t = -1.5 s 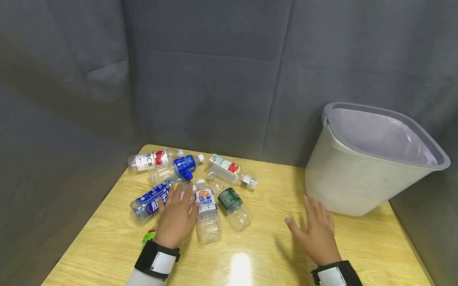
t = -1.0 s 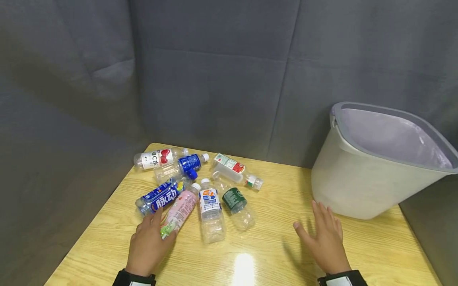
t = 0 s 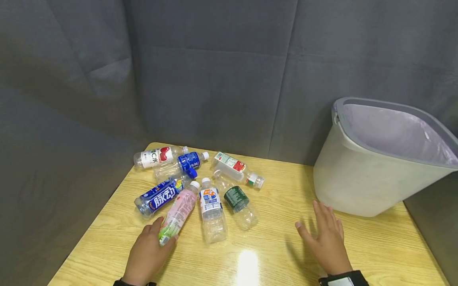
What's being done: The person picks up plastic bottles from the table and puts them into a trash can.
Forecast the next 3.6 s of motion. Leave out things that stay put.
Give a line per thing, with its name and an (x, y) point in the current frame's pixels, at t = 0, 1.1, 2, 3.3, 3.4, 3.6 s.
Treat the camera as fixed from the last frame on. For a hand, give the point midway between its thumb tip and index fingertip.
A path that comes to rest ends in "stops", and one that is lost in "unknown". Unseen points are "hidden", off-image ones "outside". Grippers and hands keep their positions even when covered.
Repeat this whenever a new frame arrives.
pink-label plastic bottle: (179, 213) (246, 218) (263, 229) (381, 134) (414, 102) (433, 66)
blue bottle with blue cap: (162, 195) (162, 195) (162, 195) (174, 191) (170, 194) (172, 196)
left hand: (174, 222) (236, 225) (256, 238) (177, 193) (170, 194) (172, 198)
right hand: (303, 207) (268, 216) (266, 218) (368, 141) (398, 114) (419, 80)

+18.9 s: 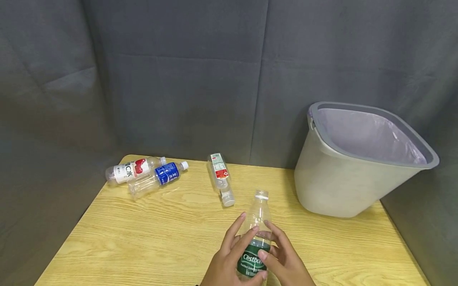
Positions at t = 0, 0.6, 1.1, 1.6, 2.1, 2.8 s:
clear bottle with green label: (255, 245) (255, 245) (255, 243) (280, 226) (383, 152) (420, 99)
left hand: (261, 242) (262, 243) (262, 241) (234, 211) (165, 175) (157, 182)
right hand: (262, 229) (260, 230) (259, 228) (285, 206) (388, 144) (425, 88)

